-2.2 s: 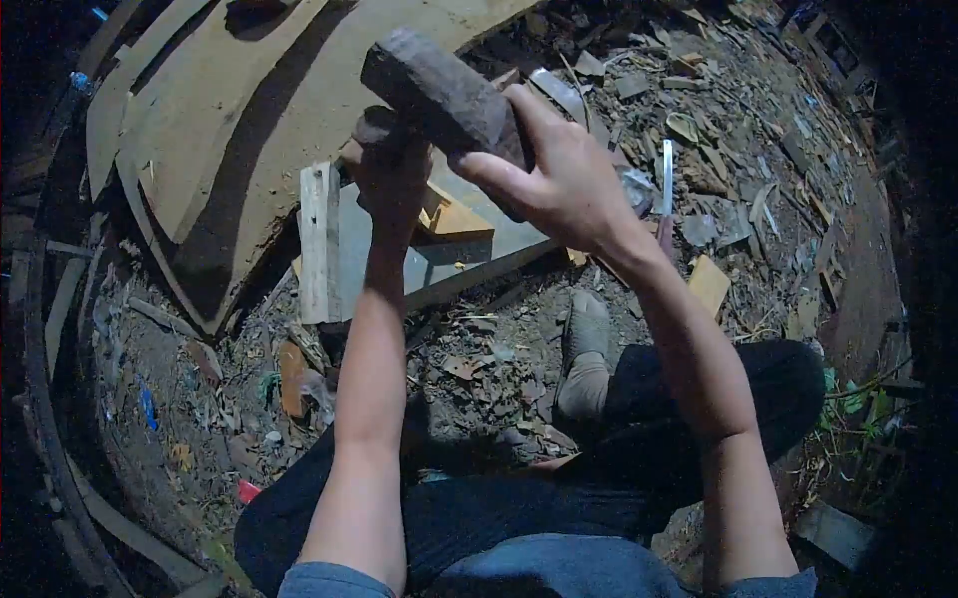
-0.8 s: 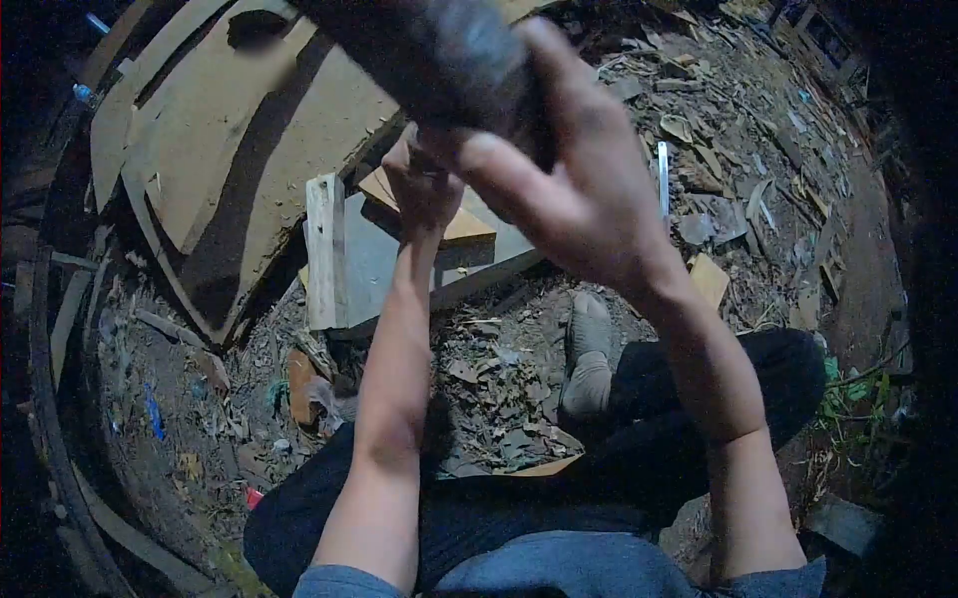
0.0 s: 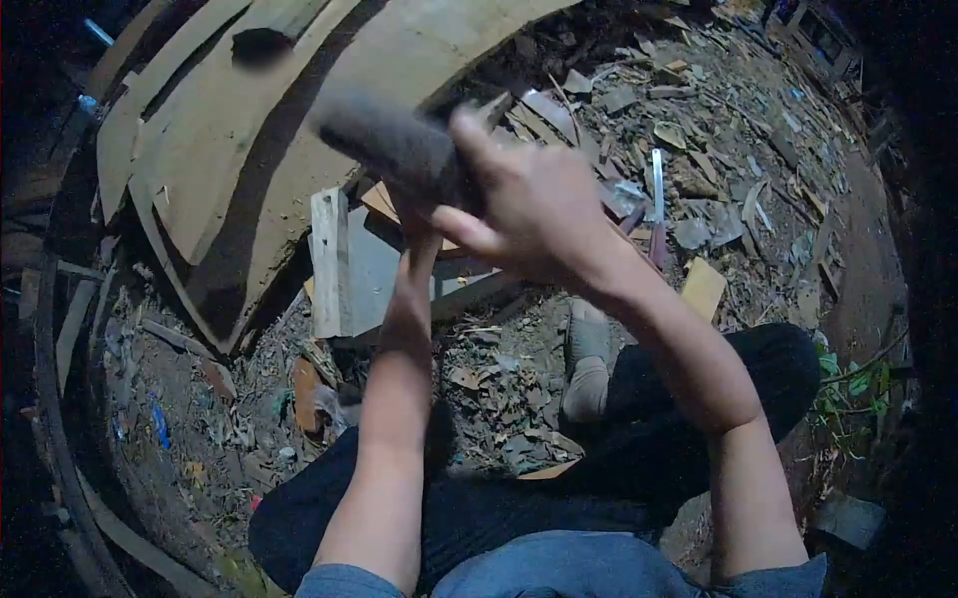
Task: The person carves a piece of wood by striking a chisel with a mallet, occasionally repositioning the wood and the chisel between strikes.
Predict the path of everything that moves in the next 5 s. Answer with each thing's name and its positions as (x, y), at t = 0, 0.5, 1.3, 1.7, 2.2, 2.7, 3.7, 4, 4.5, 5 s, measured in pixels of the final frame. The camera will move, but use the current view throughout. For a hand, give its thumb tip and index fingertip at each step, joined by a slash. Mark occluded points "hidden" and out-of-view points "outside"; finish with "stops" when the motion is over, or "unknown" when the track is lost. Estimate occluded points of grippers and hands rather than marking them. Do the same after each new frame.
wooden-handled chisel: (396, 172) (376, 183) (354, 169) (335, 171) (344, 178) (336, 181) hidden hidden (474, 173) (259, 221)
dark wooden block mallet: (401, 152) (424, 149) (492, 224) (482, 234) (483, 234) (482, 233) (382, 159) (397, 161) (444, 68) (529, 190)
left hand: (425, 152)/(413, 149) (390, 164)/(374, 157) (375, 138)/(367, 154) (360, 135)/(354, 155) (358, 140)/(367, 163) (347, 140)/(357, 174) (437, 146)/(423, 134) (443, 153)/(436, 140) (485, 170)/(465, 160) (252, 186)/(264, 203)
right hand: (453, 213)/(469, 141) (447, 210)/(481, 152) (501, 252)/(528, 221) (495, 262)/(520, 230) (495, 263)/(522, 231) (493, 263)/(521, 230) (412, 216)/(445, 146) (438, 220)/(462, 146) (463, 166)/(494, 107) (533, 217)/(565, 201)

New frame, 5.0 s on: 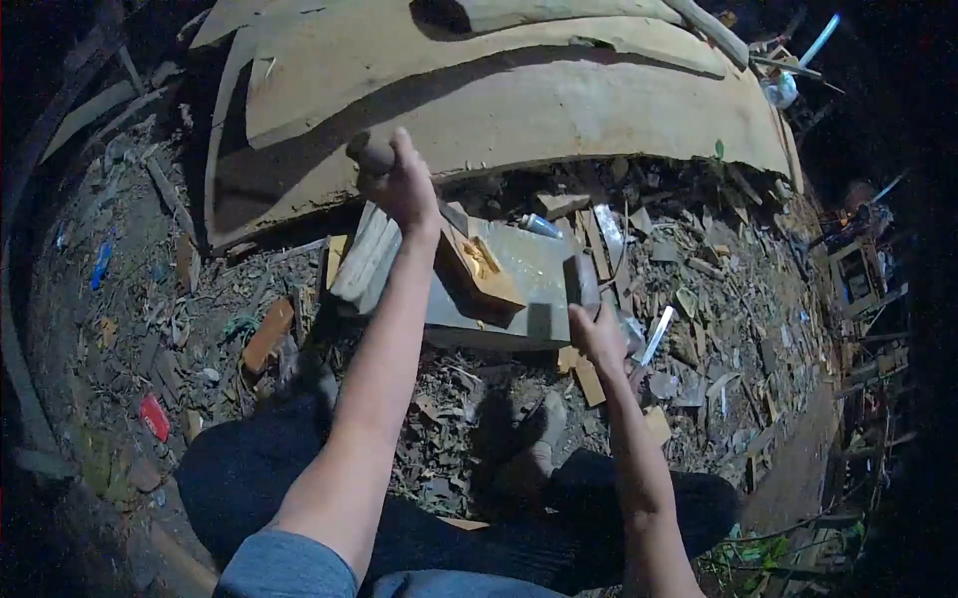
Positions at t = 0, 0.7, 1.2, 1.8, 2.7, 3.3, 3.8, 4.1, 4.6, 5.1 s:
wooden-handled chisel: (380, 160) (358, 172) (388, 172) (396, 174) (457, 189) (466, 184) (484, 194) (511, 199) (533, 227) (513, 197)
dark wooden block mallet: (582, 287) (565, 315) (565, 315) (565, 315) (561, 315) (604, 306) (600, 260) (613, 208) (622, 145) (588, 223)
yellow carved wood piece: (477, 269) (471, 235) (528, 282) (492, 273) stops
left hand: (400, 128)/(396, 149) (347, 119)/(349, 147) (366, 118)/(362, 142) (383, 120)/(377, 144) (473, 145)/(459, 160) (499, 165)/(484, 177) (508, 182)/(500, 205) (536, 195)/(523, 195) (550, 224)/(537, 220) (533, 192)/(522, 196)
right hand: (571, 309)/(595, 310) (487, 264)/(501, 273) (565, 284)/(530, 288) (500, 334)/(515, 309) (554, 334)/(583, 315) (622, 292)/(593, 293) (615, 261)/(582, 264) (626, 217)/(603, 208) (611, 198)/(639, 135) (591, 256)/(610, 220)

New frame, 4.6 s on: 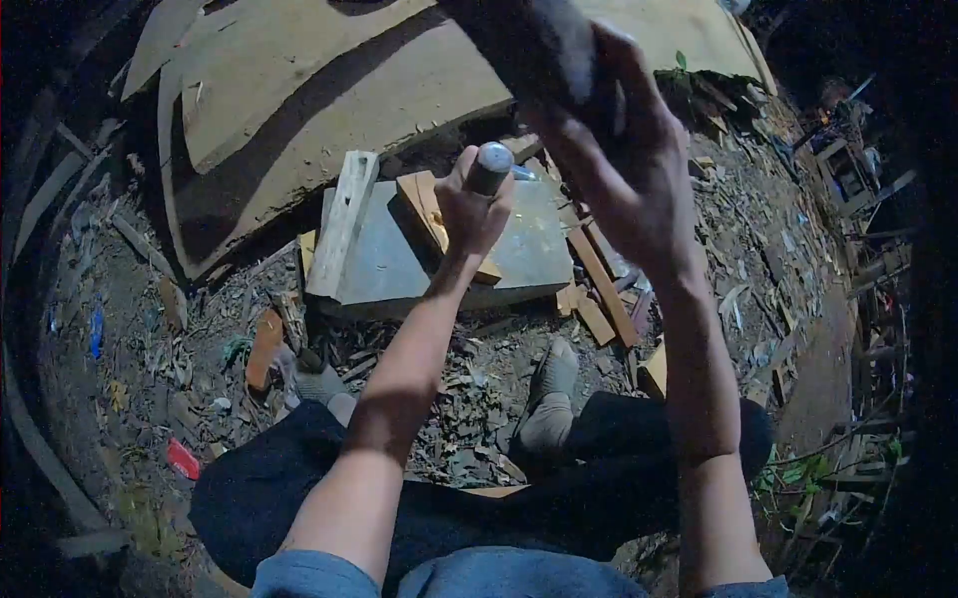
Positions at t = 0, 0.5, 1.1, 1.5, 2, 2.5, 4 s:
wooden-handled chisel: (486, 173) (460, 147) (439, 131) (441, 134) (470, 139) (508, 152) (420, 136)
dark wooden block mallet: (546, 57) (541, 156) (549, 151) (547, 156) (560, 124) (575, 110) (561, 153)
left hand: (504, 166)/(490, 165) (479, 137)/(470, 145) (467, 128)/(459, 138) (469, 130)/(460, 137) (493, 137)/(481, 134) (523, 155)/(519, 140) (457, 123)/(444, 138)
right hand: (548, 118)/(565, 41) (550, 190)/(567, 147) (555, 182)/(568, 145) (551, 184)/(565, 147) (566, 164)/(578, 120) (564, 169)/(593, 103) (572, 172)/(573, 140)

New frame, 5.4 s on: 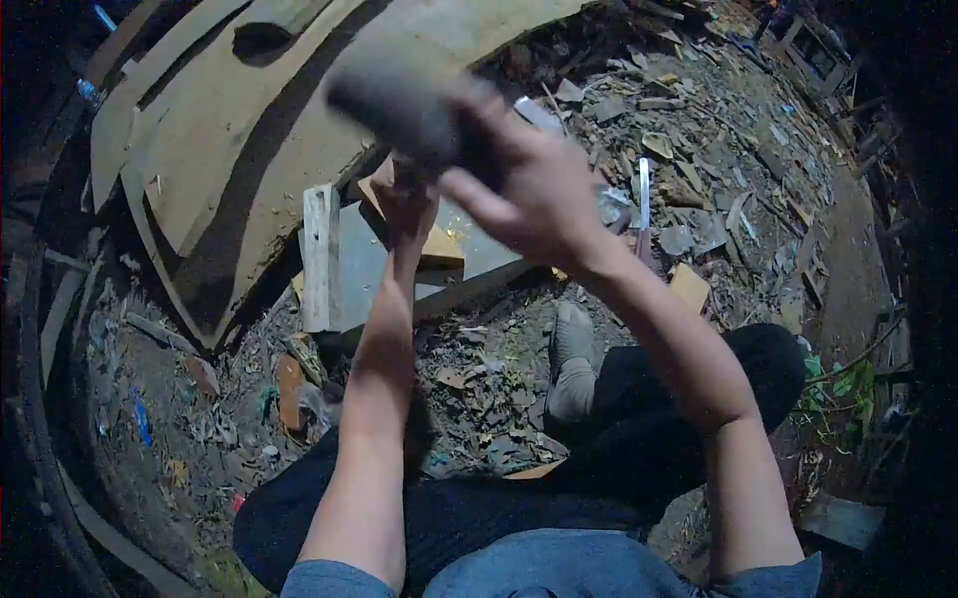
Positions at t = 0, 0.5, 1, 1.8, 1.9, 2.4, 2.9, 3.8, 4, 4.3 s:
wooden-handled chisel: (404, 167) (332, 189) (355, 159) (361, 161) (362, 159) (350, 161) (370, 148) (326, 203) (339, 176) (367, 145)
dark wooden block mallet: (416, 117) (453, 127) (455, 131) (449, 138) (449, 138) (449, 134) (404, 96) (467, 137) (459, 132) (465, 139)
left hand: (439, 153)/(428, 152) (321, 141)/(324, 170) (385, 132)/(379, 154) (394, 146)/(375, 147) (381, 143)/(386, 161) (377, 136)/(379, 161) (396, 136)/(397, 149) (307, 150)/(318, 174) (333, 130)/(344, 162) (396, 125)/(388, 152)
right hand: (445, 179)/(456, 84) (455, 157)/(476, 100) (458, 165)/(482, 116) (454, 172)/(473, 121) (453, 172)/(471, 123) (454, 169)/(473, 120) (416, 132)/(432, 70) (471, 160)/(486, 106) (463, 155)/(476, 107) (467, 159)/(480, 111)

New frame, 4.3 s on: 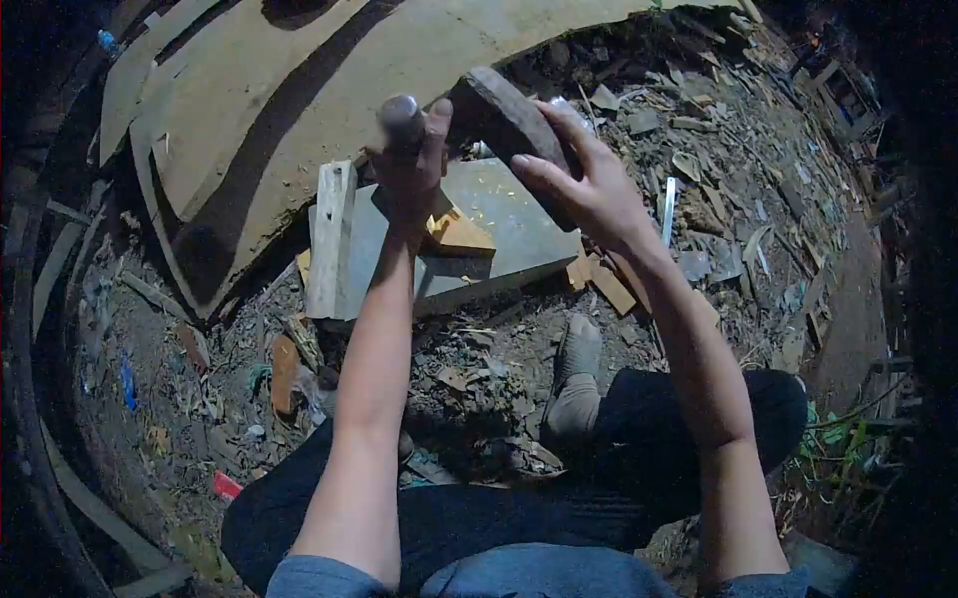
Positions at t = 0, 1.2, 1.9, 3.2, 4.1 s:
wooden-handled chisel: (403, 127) (418, 134) hidden (351, 148) (382, 136)
dark wooden block mallet: (516, 138) (525, 50) (447, 124) (497, 115) hidden
left hand: (438, 110)/(425, 137) (451, 129)/(442, 137) (492, 151)/(475, 144) (373, 121)/(381, 149) (407, 118)/(405, 133)
right hand: (519, 162)/(534, 109) (537, 122)/outside (471, 176)/(471, 88) (512, 153)/(525, 90) unknown

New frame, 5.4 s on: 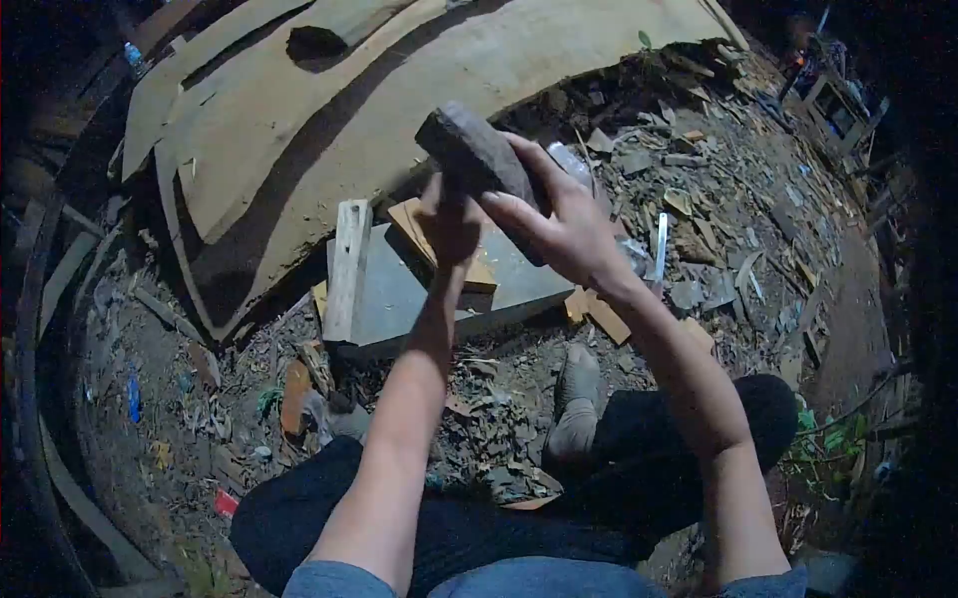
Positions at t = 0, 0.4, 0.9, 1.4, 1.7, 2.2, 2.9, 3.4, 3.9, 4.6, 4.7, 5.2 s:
wooden-handled chisel: (451, 194) (360, 200) (418, 176) (431, 169) (433, 165) (438, 172) (450, 193) (459, 208) (402, 201) (368, 207) (370, 202) (365, 183)
dark wooden block mallet: (485, 170) (498, 186) (509, 184) (507, 186) (510, 181) (527, 158) (480, 170) (495, 135) (502, 168) (545, 191) (559, 203) (515, 256)
left hand: (471, 182)/(458, 174) (365, 157)/(363, 181) (445, 164)/(437, 185) (465, 159)/(453, 176) (462, 154)/(454, 179) (467, 166)/(457, 174) (491, 195)/(474, 183) (492, 207)/(473, 200) (434, 192)/(428, 208) (380, 185)/(382, 203) (383, 183)/(383, 201) (386, 154)/(388, 181)
right hand: (491, 201)/(503, 141) (501, 209)/(511, 171) (511, 204)/(521, 170) (510, 204)/(519, 168) (509, 200)/(520, 160) (527, 173)/(540, 142) (497, 212)/(510, 131) (507, 210)/(529, 99) (507, 192)/(519, 141) (549, 196)/(550, 184) (564, 211)/(564, 197) (536, 270)/(522, 236)

